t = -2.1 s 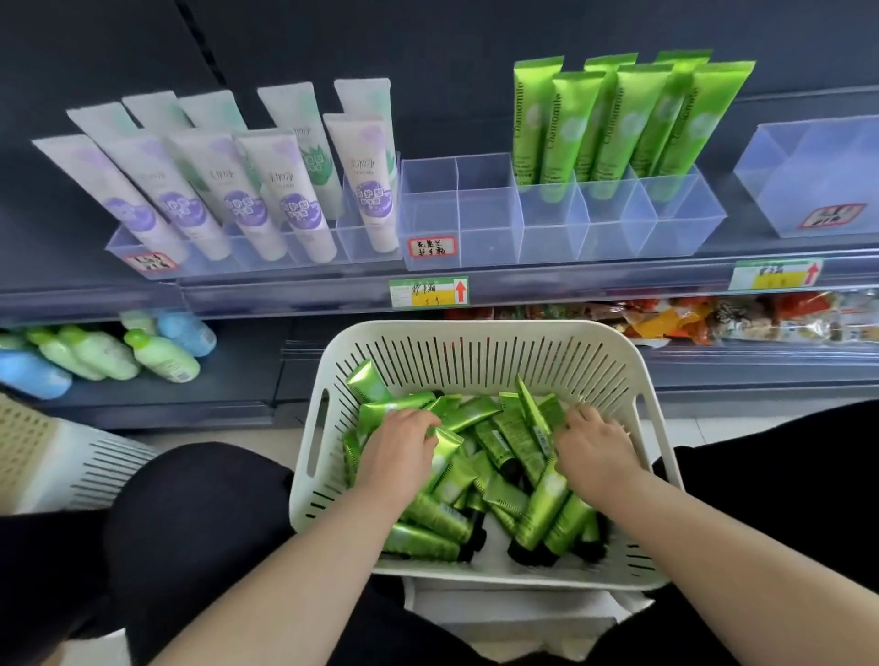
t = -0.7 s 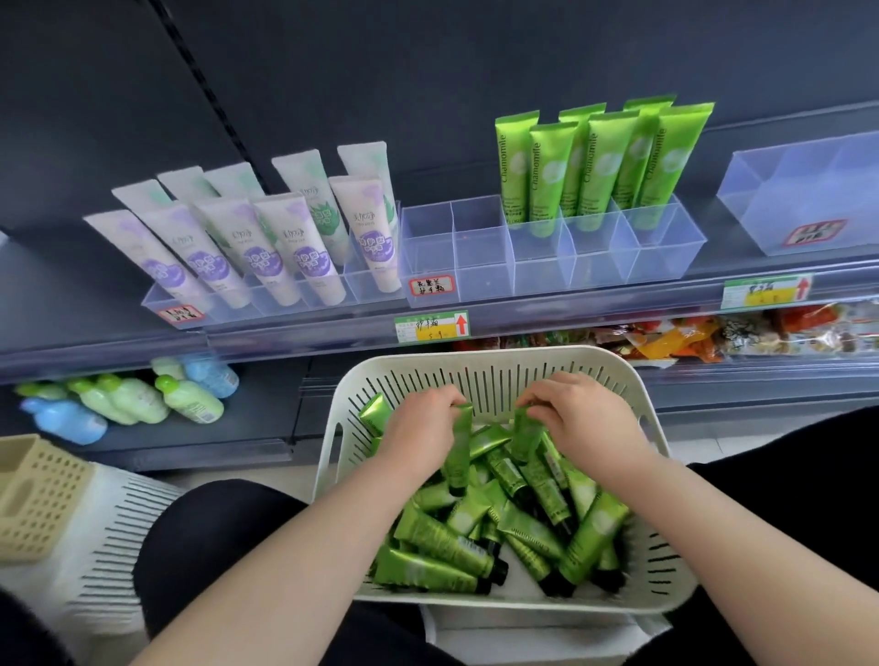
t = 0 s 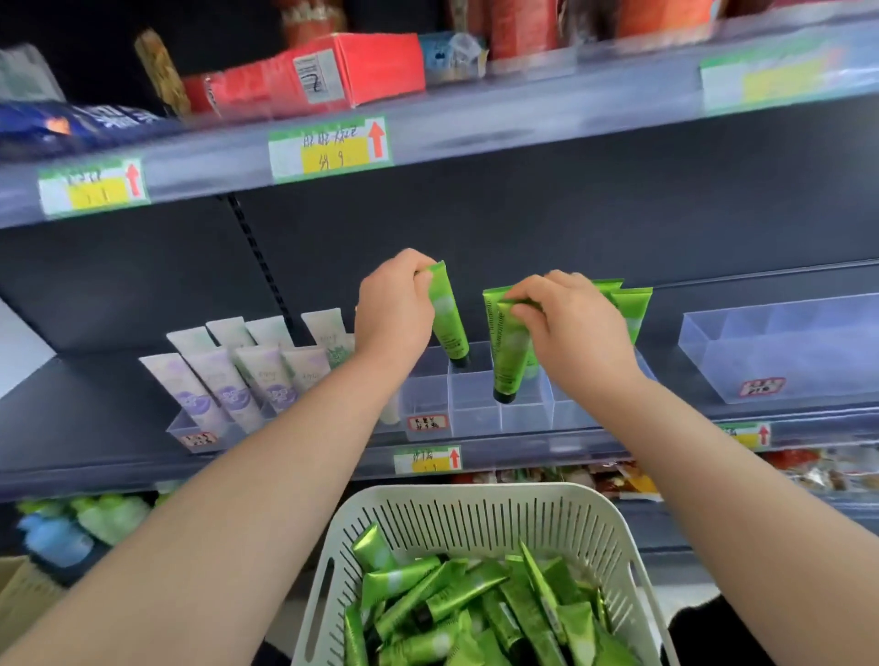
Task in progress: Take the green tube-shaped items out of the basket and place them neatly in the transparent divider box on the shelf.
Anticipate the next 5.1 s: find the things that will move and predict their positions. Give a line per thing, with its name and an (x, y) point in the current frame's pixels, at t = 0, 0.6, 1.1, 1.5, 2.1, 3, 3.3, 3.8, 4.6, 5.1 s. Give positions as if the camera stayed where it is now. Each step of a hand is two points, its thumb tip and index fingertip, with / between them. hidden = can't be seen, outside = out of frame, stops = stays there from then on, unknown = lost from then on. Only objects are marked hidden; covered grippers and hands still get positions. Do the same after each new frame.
green tube with black cap: (448, 316) (468, 330) (453, 325) stops
green tube with black cap: (511, 352) (525, 347) (473, 313) (470, 342) (466, 349) stops
left hand: (413, 268)/(431, 266) (459, 289)/(468, 287) (432, 311)/(441, 299) (423, 335)/(441, 319) (424, 353)/(442, 335) (457, 582)/(466, 563) (447, 600)/(459, 577) (444, 599)/(455, 575) (446, 639)/(474, 618) (460, 536)/(463, 536)
right hand: (517, 296)/(507, 293) (525, 304)/(517, 303) (479, 266)/(472, 265) (481, 301)/(467, 294) (489, 323)/(473, 314) (575, 562)/(540, 540) (561, 581)/(539, 548) (526, 581)/(528, 558) (517, 557)/(511, 543) (514, 528)/(505, 512)

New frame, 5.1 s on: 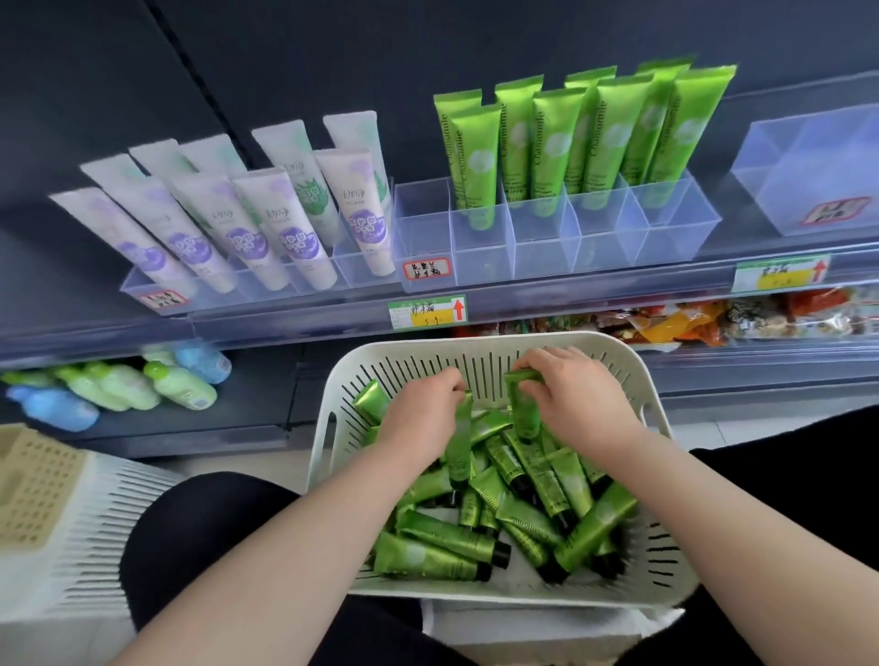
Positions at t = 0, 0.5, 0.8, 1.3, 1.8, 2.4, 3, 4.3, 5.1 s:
green tube with black cap: (460, 439) (446, 263) (415, 121) (413, 139) (417, 111) stops
green tube with black cap: (525, 406) (523, 245) (507, 145) (496, 175) (474, 150) (410, 138) (424, 171) stops
green tube with black cap: hidden hidden hidden hidden hidden hidden hidden (458, 439) (508, 436)
left hand: (465, 388)/(467, 389) (403, 186)/(421, 188) (353, 21)/(382, 18) (380, 79)/(407, 71) (379, 83)/(405, 59) (330, 164)/(352, 145) (330, 181)/(364, 164) (417, 430)/(428, 413) (426, 431)/(437, 417)
right hand: (524, 379)/(514, 364) (535, 187)/(524, 159) (518, 79)/(503, 51) (503, 116)/(491, 95) (476, 80)/(466, 58) (405, 70)/(395, 56) (422, 120)/(407, 106) (518, 427)/(483, 408) (550, 418)/(517, 410)

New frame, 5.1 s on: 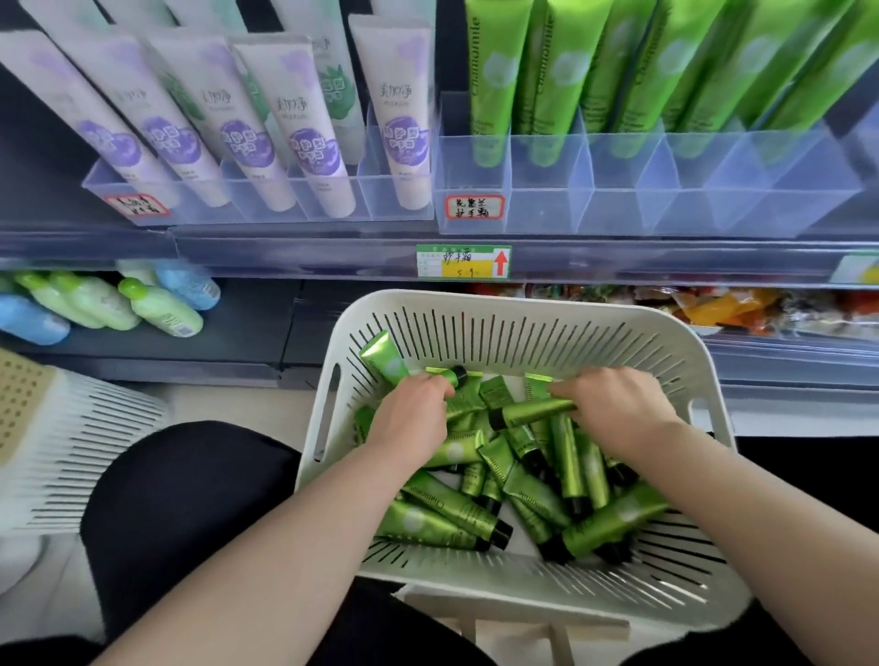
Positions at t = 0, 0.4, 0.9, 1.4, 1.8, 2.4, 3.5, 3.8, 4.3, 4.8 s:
green tube with black cap: hidden (466, 395) (471, 391) (611, 262) (829, 32) outside (827, 78) stops
green tube with black cap: (530, 412) (543, 443) (555, 423) (755, 220) outside outside stops
green tube with black cap: hidden hidden hidden hidden hidden hidden hidden hidden (574, 461) (554, 431)
left hand: (439, 396)/(452, 381) (447, 435)/(463, 427) (472, 398)/(477, 377) (642, 205)/(651, 183) outside outside (690, 141)/(707, 108) (546, 310)/(555, 289) (460, 415)/(466, 394) (430, 448)/(451, 442)
right hand: (582, 399)/(544, 385) (575, 438)/(564, 412) (592, 409)/(568, 385) (860, 146)/(842, 111) outside outside (792, 164)/(782, 135) (632, 325)/(611, 295) (583, 410)/(567, 372) (552, 414)/(539, 376)

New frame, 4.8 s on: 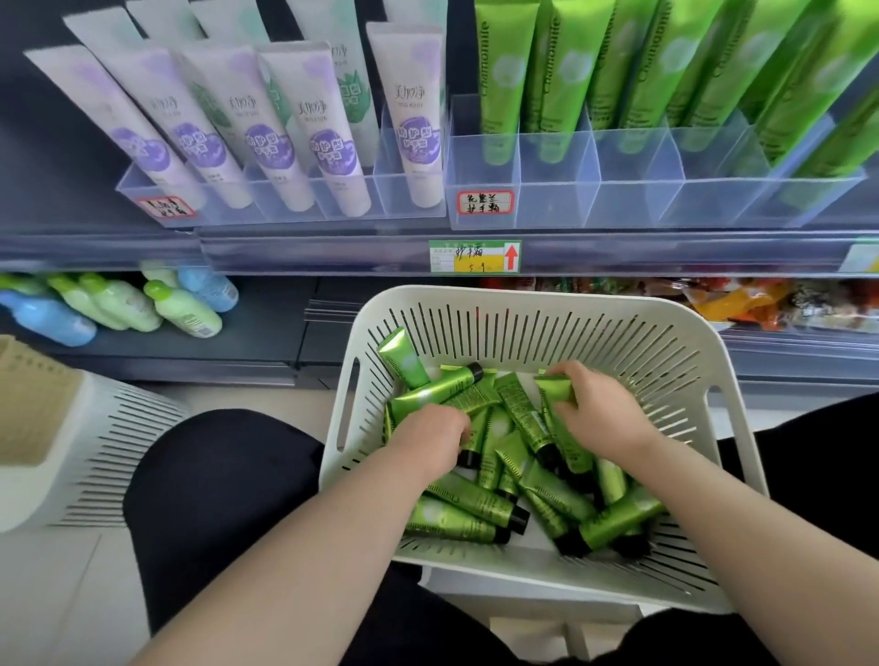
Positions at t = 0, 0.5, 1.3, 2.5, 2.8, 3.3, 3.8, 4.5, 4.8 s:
green tube with black cap: (474, 500) (479, 501) (554, 340) (806, 1) outside (757, 84) (739, 84) stops
green tube with black cap: (564, 423) (550, 444) (634, 342) (795, 111) (785, 112) stops
left hand: (442, 442)/(463, 436) (432, 473)/(446, 461) (556, 299)/(562, 289) outside outside outside outside (516, 362)/(518, 352) (487, 430)/(491, 420)
right hand: (562, 406)/(548, 370) (539, 416)/(525, 403) (660, 307)/(640, 286) outside outside outside (825, 131)/(818, 81) (611, 383)/(580, 356) (623, 477)/(611, 458)

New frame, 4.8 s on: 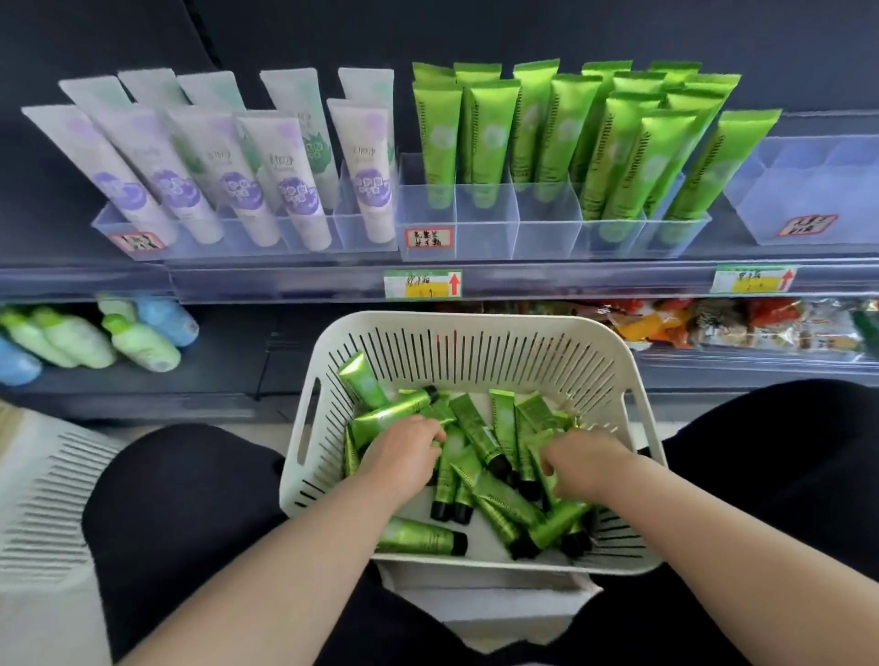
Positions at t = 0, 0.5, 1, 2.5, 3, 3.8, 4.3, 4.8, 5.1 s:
green tube with black cap: (418, 538) (418, 538) (418, 538) (503, 151) (554, 91) (555, 137) (539, 155) stops
green tube with black cap: (555, 525) (558, 519) (537, 442) (589, 141) (572, 175) stops
left hand: (441, 443)/(445, 434) (456, 448)/(462, 442) (485, 478)/(476, 472) (463, 43)/(483, 51) outside/(548, 6) (558, 45)/(563, 61) (534, 64)/(554, 51) (444, 305)/(461, 289) (419, 400)/(428, 384)
right hand: (562, 478)/(552, 463) (581, 483)/(565, 474) (570, 424)/(537, 401) (618, 57)/(597, 45) (590, 112)/(567, 98) (624, 131)/(618, 108) (601, 162)/(591, 130) (520, 333)/(505, 314) (510, 411)/(483, 393)

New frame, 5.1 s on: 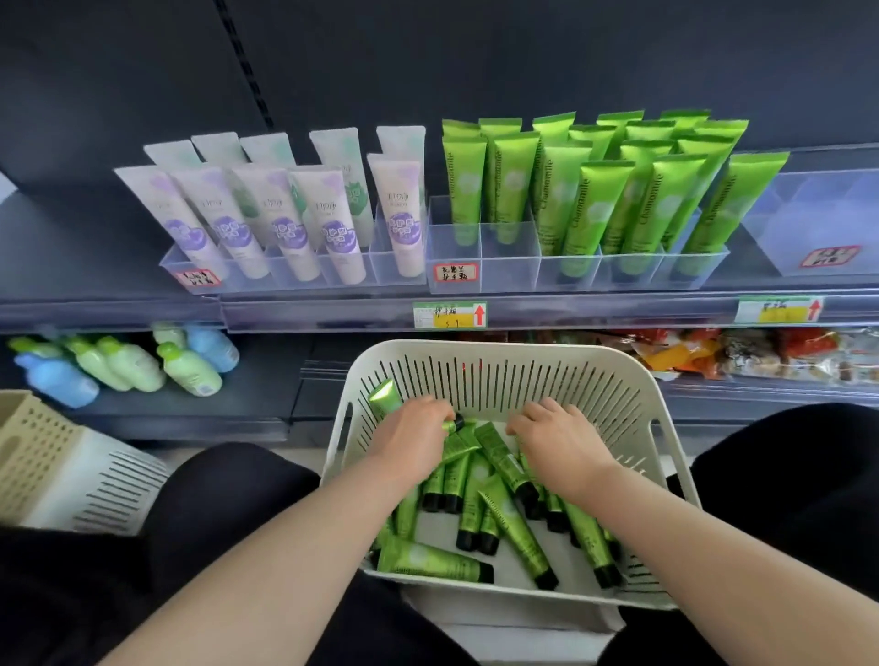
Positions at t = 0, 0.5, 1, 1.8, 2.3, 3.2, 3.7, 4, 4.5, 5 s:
green tube with black cap: (433, 562) (433, 562) (433, 562) (470, 481) (473, 257) (508, 156) (514, 179) (524, 156) (504, 199) (504, 199)
green tube with black cap: (516, 531) (518, 536) (503, 504) (526, 451) (560, 224) (529, 212) stops
left hand: (445, 426)/(453, 411) (421, 473)/(436, 466) (401, 512)/(412, 513) (476, 443)/(478, 438) (453, 186)/(462, 183) (507, 76)/(515, 81) (519, 105)/(529, 112) (507, 130)/(524, 134) (477, 193)/(489, 182) (445, 363)/(449, 350)
right hand: (535, 439)/(507, 421) (513, 486)/(487, 467) (492, 480)/(487, 468) (523, 425)/(512, 414) (579, 178)/(571, 149) (571, 160)/(549, 129) (590, 210)/(562, 185) (577, 224)/(554, 204) (549, 279)/(525, 266) (520, 380)/(490, 366)

